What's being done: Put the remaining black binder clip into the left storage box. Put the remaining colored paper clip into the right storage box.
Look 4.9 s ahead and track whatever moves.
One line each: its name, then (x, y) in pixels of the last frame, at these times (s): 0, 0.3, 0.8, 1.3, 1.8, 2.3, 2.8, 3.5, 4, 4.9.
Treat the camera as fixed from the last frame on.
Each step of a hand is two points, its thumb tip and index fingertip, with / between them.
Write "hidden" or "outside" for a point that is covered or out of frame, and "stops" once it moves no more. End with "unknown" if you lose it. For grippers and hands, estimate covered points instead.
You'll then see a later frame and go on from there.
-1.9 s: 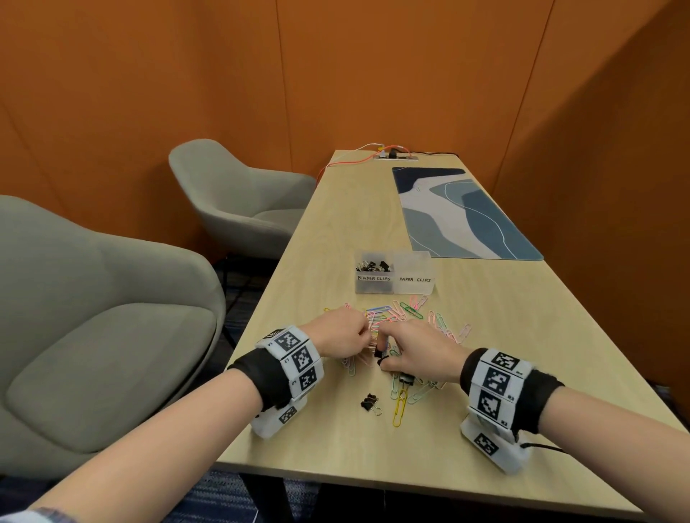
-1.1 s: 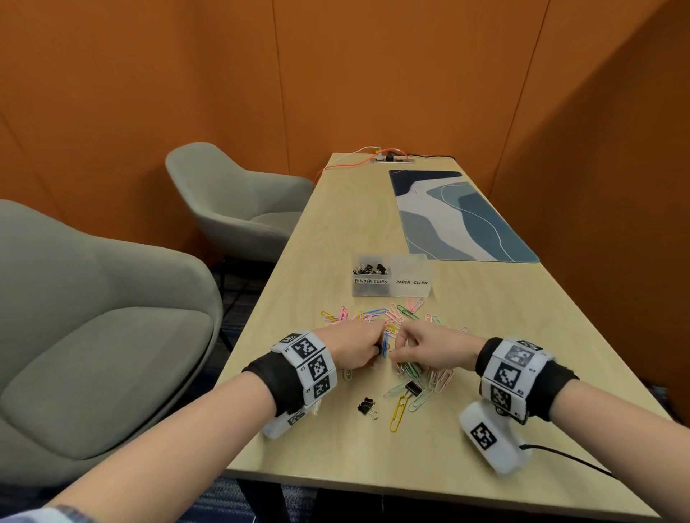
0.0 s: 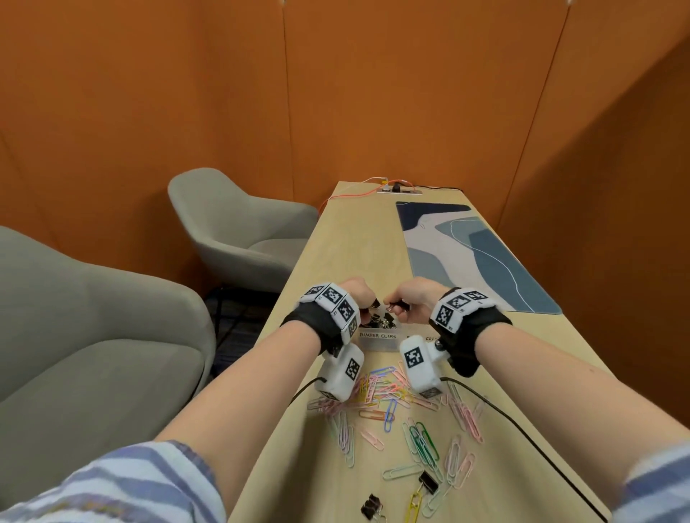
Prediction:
black binder clip: (401, 306) (392, 357) (398, 358) (404, 359) (410, 360) hidden hidden hidden hidden hidden
bunch of colored paper clips: hidden hidden hidden hidden hidden hidden hidden hidden (346, 392) (375, 366)
bunch of pink paper clips: hidden hidden hidden hidden hidden hidden hidden hidden (461, 410) (431, 384)
left hand: (367, 306)/(369, 311) (366, 296)/(373, 307) (359, 300)/(375, 305) (352, 362)/(359, 369) (348, 375)/(350, 379) (360, 390)/(365, 395) (375, 511)/(377, 489) (371, 308)/(379, 306) (356, 379)/(332, 365) (379, 380)/(371, 364)
right hand: (394, 302)/(389, 305) (383, 297)/(377, 303) (396, 360)/(384, 359) (382, 351)/(385, 345) (393, 365)/(393, 360) (393, 372)/(391, 373) (432, 478)/(413, 471) (399, 314)/(391, 300) (444, 395)/(466, 378) (426, 388)/(424, 379)

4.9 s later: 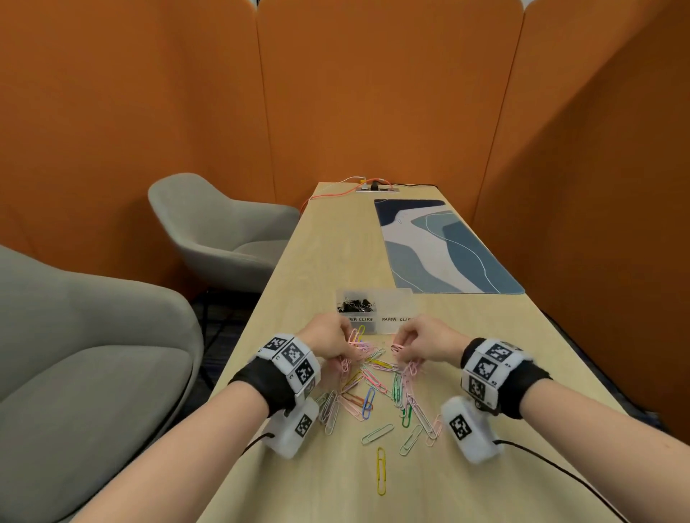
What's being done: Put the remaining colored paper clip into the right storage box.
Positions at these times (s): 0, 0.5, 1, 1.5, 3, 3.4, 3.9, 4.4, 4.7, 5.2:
bunch of colored paper clips: (353, 345) (360, 324) (388, 280) (395, 292) (393, 310) (393, 310) (393, 310) (393, 310) (393, 310) hidden
bunch of pink paper clips: (404, 358) (397, 282) hidden hidden hidden hidden hidden hidden hidden hidden
bunch of colored paper clips: hidden hidden hidden hidden (391, 383) (383, 378) (368, 373) (386, 360) (411, 350) (403, 295)
left hand: (357, 358)/(349, 344) (361, 334)/(349, 322) (393, 286)/(384, 280) (393, 300)/(388, 291) (358, 367)/(368, 365) (322, 428)/(317, 398) (320, 372)/(331, 370) (382, 407)/(353, 358) (383, 403)/(367, 361) (355, 361)/(360, 359)
right hand: (400, 363)/(398, 354) (393, 287)/(394, 281) (435, 289)/(411, 290) (442, 300)/(421, 296) (401, 451)/(412, 424) (368, 420)/(390, 385) (373, 384)/(367, 365) (386, 362)/(382, 356) (405, 350)/(401, 341) (397, 294)/(394, 289)

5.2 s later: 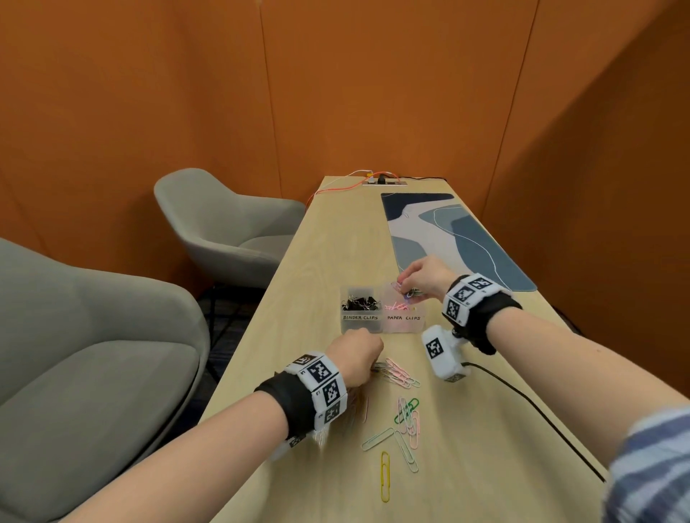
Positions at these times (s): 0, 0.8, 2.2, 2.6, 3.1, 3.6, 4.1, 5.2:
bunch of pastel paper clips: hidden (408, 417) (391, 395) (398, 376) (403, 301) hidden hidden hidden
bunch of pink and yellow paper clips: hidden hidden (362, 406) (362, 406) (358, 399) (354, 392) (369, 328) hidden
left hand: (360, 361)/(364, 359) (369, 373)/(375, 360) (384, 277)/(388, 282) (368, 383)/(341, 364) (362, 384)/(360, 366) (363, 381)/(370, 370) (372, 327)/(374, 310) (361, 296)/(360, 301)
right hand: (403, 292)/(400, 287) (416, 362)/(408, 352) (414, 390)/(399, 396) (405, 376)/(401, 379) (403, 299)/(400, 292) (410, 423)/(429, 405) (413, 391)/(389, 388) (421, 337)/(411, 342)

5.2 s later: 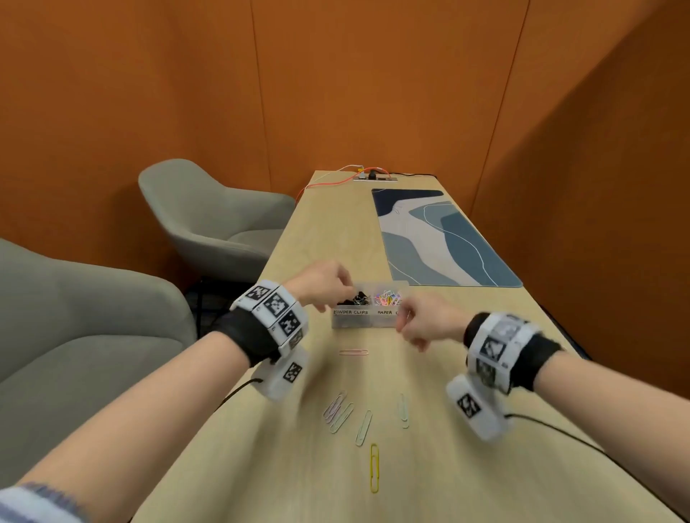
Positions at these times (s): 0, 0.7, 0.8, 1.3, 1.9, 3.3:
large yellow paper clip: (374, 467) (374, 467) (375, 471) (371, 401) (369, 387) hidden
pink paper clip: (354, 353) (382, 387) (386, 393) (408, 420) (390, 409) (427, 315)
left hand: (352, 290)/(351, 295) (396, 447)/(353, 399) (402, 463)/(363, 395) (365, 410)/(364, 387) (362, 391)/(359, 376) (387, 277)/(385, 281)
right hand: (411, 331)/(401, 335) (363, 354)/(347, 350) (362, 364)/(349, 361) (409, 419)/(391, 402) (399, 395)/(399, 391) (433, 313)/(422, 308)

